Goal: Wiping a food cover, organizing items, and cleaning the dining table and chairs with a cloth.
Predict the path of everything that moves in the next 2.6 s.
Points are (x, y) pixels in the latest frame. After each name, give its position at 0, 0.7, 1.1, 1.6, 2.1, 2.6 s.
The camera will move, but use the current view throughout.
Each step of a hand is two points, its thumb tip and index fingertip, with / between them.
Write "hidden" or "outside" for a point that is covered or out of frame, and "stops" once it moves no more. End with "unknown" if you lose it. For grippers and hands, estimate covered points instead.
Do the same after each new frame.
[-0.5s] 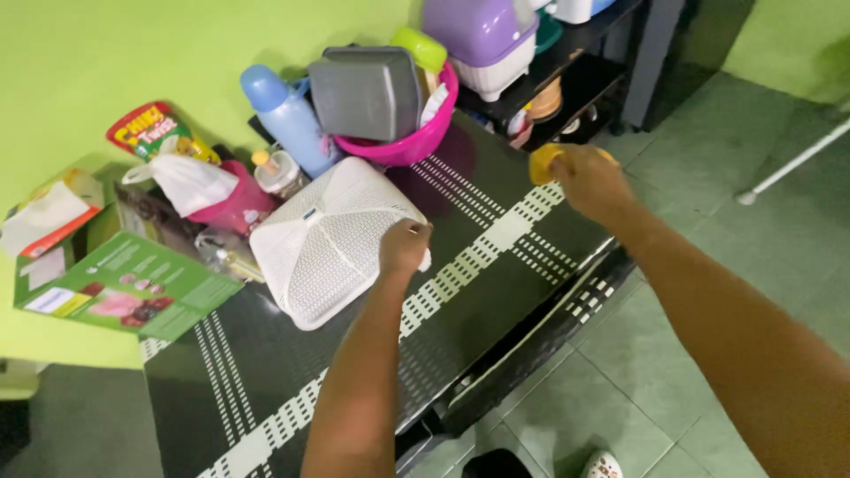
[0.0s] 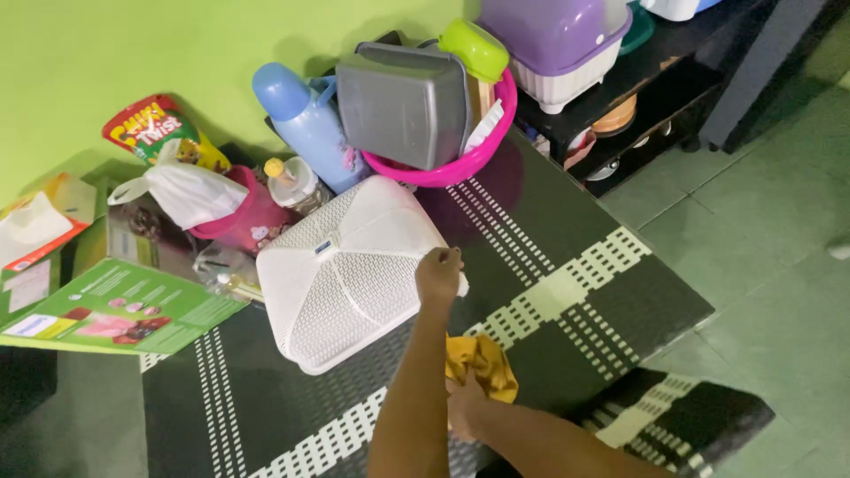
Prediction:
yellow cloth: (481, 368) (719, 344) outside outside outside outside
crumpled white tissue: (461, 283) (587, 247) (837, 278) outside outside outside
left hand: (455, 247)/(455, 254) (604, 216)/(593, 226) outside outside outside outside
right hand: (466, 430)/(436, 409) (696, 318)/(699, 283) outside outside outside outside

